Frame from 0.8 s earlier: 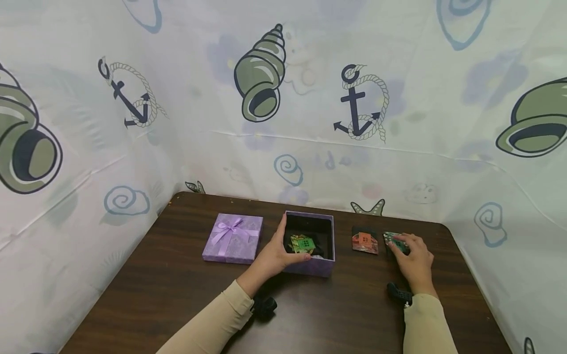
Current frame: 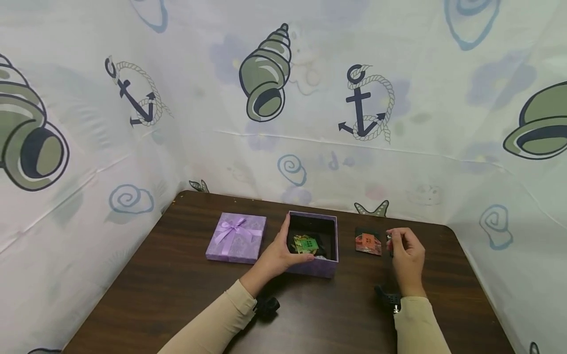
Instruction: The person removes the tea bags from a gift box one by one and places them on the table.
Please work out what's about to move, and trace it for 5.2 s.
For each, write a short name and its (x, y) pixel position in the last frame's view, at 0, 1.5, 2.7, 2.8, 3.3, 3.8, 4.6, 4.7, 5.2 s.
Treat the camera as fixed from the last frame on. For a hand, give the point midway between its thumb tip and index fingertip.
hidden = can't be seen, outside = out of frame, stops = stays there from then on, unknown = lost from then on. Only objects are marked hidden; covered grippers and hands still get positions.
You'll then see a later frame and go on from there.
green and black tea bag: (306, 244) (306, 244) (306, 244) (306, 244) (299, 244) (300, 245) (299, 240) (299, 238) (301, 227)
right hand: (383, 231) (296, 229) (293, 237) (293, 237) (297, 245) (298, 247) (292, 229) (293, 226) (298, 218)

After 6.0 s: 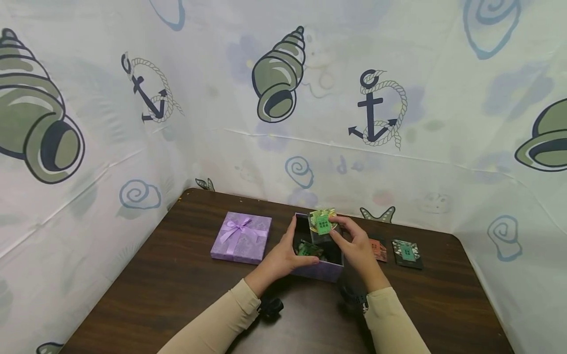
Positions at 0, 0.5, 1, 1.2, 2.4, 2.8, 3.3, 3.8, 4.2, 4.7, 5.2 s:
green and black tea bag: (322, 225) (347, 224) (376, 236) (387, 239) (448, 254) (441, 255) (440, 257) stops
right hand: (322, 225) (344, 224) (372, 233) (381, 236) (445, 251) (435, 253) (431, 253) (435, 250) (456, 249) (425, 236) (388, 229)

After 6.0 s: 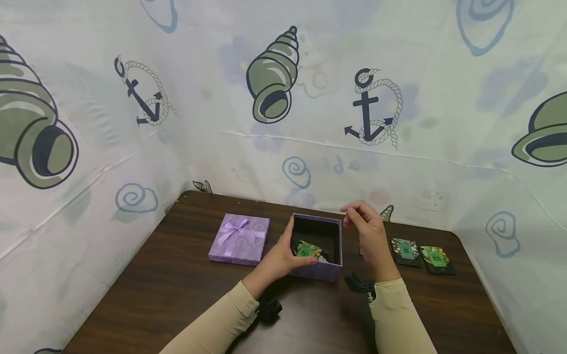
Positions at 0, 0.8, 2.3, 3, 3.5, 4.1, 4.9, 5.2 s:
green and black tea bag: (308, 250) (308, 250) (303, 247) (299, 237) (299, 222) (302, 203) (334, 215) (348, 228)
right hand: (337, 209) (293, 232) (299, 246) (295, 236) (292, 216) (300, 197) (333, 212) (348, 225)

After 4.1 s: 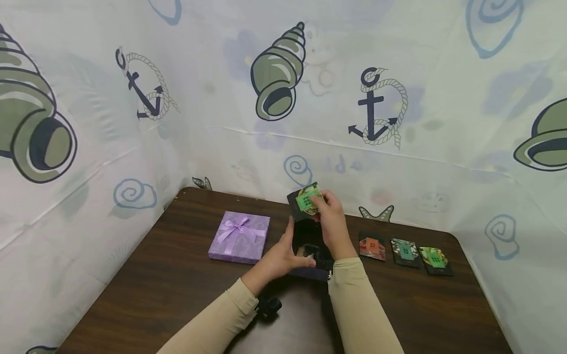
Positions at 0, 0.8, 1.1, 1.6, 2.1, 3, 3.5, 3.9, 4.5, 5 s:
green and black tea bag: (305, 202) (338, 215) (352, 228) (371, 247) (377, 261) (374, 273) stops
right hand: (303, 195) (336, 212) (351, 225) (371, 238) (378, 252) (373, 265) (371, 270) (371, 271) (382, 265) (389, 260)

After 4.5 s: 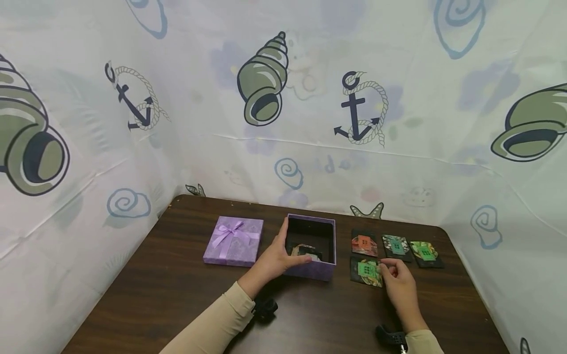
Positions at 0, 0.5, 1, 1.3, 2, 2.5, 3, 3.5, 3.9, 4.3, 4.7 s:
right hand: (373, 261) (380, 256) (358, 238) (334, 232) (311, 221) (294, 224) (287, 233) (286, 235) (287, 241) (293, 243) (294, 241)

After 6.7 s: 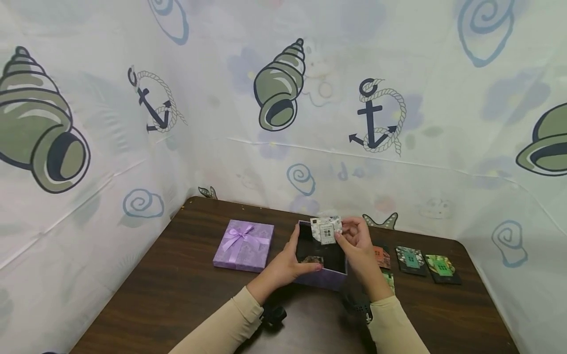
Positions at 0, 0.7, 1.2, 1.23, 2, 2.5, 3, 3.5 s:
white and black tea bag: (326, 233) (353, 245) (376, 258) (379, 259) (415, 285) (421, 295) (417, 293) (415, 292)
right hand: (330, 226) (355, 243) (380, 257) (381, 258) (419, 279) (424, 288) (414, 290) (409, 291)

